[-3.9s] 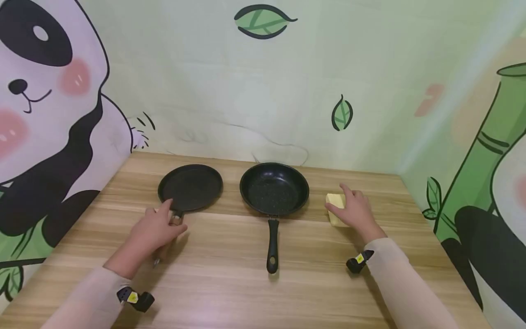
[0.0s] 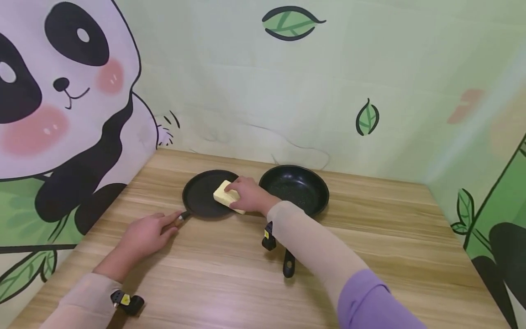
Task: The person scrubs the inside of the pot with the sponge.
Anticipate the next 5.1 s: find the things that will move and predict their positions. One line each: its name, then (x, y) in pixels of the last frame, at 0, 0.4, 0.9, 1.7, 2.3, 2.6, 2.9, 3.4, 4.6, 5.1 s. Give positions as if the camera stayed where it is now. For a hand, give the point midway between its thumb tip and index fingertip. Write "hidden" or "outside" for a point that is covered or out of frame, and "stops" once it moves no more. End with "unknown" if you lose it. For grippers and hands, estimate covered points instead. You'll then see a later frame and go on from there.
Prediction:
yellow sponge: (228, 196) (211, 206) (191, 204) (181, 195) (185, 187) (190, 183) (206, 175) (225, 174) (234, 207) (223, 225)
flat black pan with wooden handle: (214, 194) (214, 193) (214, 193) (216, 193) (216, 195) (215, 196) (215, 198) (216, 196) (213, 207) (212, 212)
left hand: (183, 215) (183, 216) (183, 216) (182, 219) (182, 219) (182, 219) (181, 219) (182, 219) (178, 227) (174, 234)
right hand: (228, 196) (213, 207) (195, 204) (186, 196) (189, 189) (194, 184) (207, 178) (225, 175) (236, 207) (226, 224)

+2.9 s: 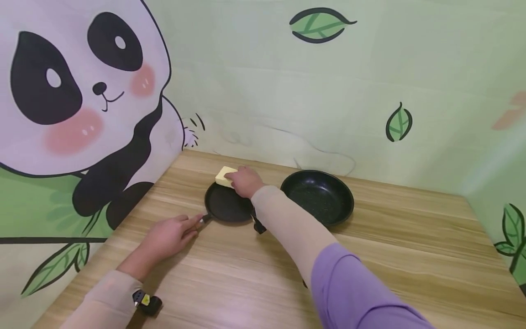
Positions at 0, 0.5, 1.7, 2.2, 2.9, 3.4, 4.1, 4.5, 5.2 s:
yellow sponge: (228, 177) (245, 177) (254, 211) (243, 228) (205, 220) (212, 198) (249, 190) (245, 197) (236, 204)
flat black pan with wooden handle: (235, 200) (237, 199) (233, 209) (232, 214) (231, 213) (234, 216) stops
left hand: (202, 220) (203, 219) (199, 227) (195, 234) stops
right hand: (228, 180) (246, 178) (256, 211) (245, 227) (211, 222) (215, 200) (251, 191) (248, 200) (239, 206)

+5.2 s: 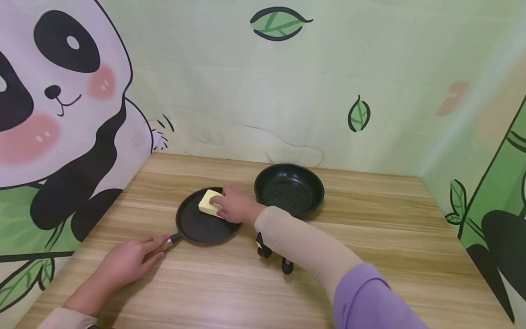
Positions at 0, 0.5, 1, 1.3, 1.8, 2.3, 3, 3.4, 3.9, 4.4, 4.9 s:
yellow sponge: (212, 203) (214, 209) (208, 217) (201, 221) (191, 222) (188, 213) (196, 203) (209, 199) (215, 201) (215, 210) (211, 215)
right hand: (215, 204) (217, 210) (212, 218) (205, 222) (197, 222) (193, 213) (200, 203) (212, 199) (218, 200) (218, 211) (214, 216)

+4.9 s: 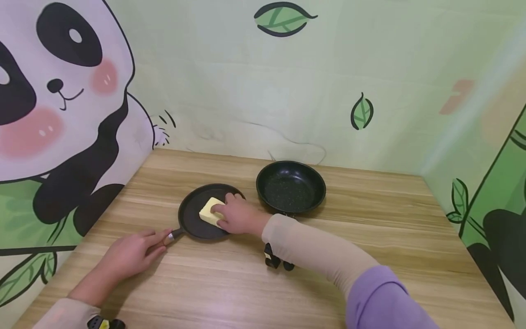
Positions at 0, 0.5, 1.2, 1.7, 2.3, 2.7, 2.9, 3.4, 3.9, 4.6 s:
yellow sponge: (213, 212) (200, 219) (192, 216) (192, 206) (195, 202) (208, 195) (215, 195) (207, 211) (202, 203) (207, 200)
right hand: (216, 213) (204, 219) (197, 215) (196, 206) (200, 201) (212, 196) (218, 196) (210, 212) (206, 204) (206, 200)

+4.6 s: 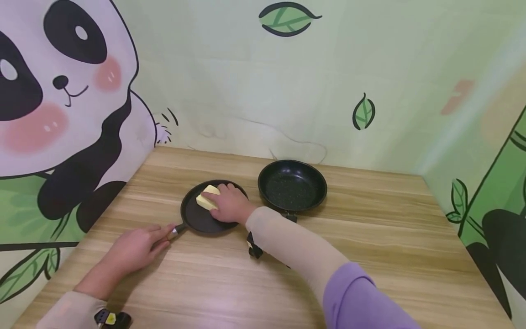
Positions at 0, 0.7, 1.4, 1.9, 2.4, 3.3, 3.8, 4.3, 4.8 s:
yellow sponge: (209, 198) (213, 185) (246, 161) (274, 154) (293, 158) (309, 159) (313, 163) (314, 167) (306, 175)
flat black pan with wooden handle: (215, 207) (213, 204) (210, 187) (209, 179) stops
deep black frying pan with black handle: (293, 186) (293, 186) (293, 186) (293, 186) (293, 186) (293, 186) (293, 186) (288, 191) (278, 197)
left hand: (176, 228) (178, 226) (184, 212) (192, 204) (199, 208) (281, 212) (292, 220) (277, 226) (255, 231)
right hand: (208, 199) (212, 186) (243, 164) (268, 158) (286, 161) (301, 162) (305, 164) (305, 168) (298, 176)

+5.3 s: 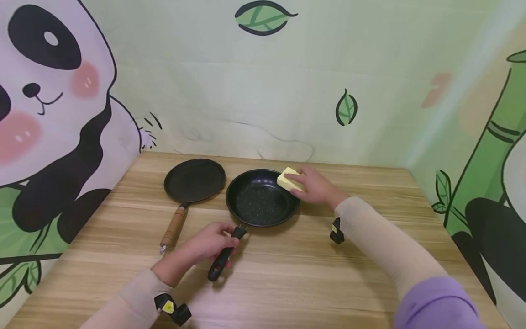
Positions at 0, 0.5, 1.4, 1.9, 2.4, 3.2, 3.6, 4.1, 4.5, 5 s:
yellow sponge: (291, 181) (287, 195) (256, 214) (235, 202) (235, 183) (271, 170) (286, 176) (292, 192) (285, 205) (264, 214)
right hand: (283, 181) (281, 196) (250, 215) (231, 204) (232, 185) (264, 172) (279, 177) (285, 193) (278, 205) (258, 213)

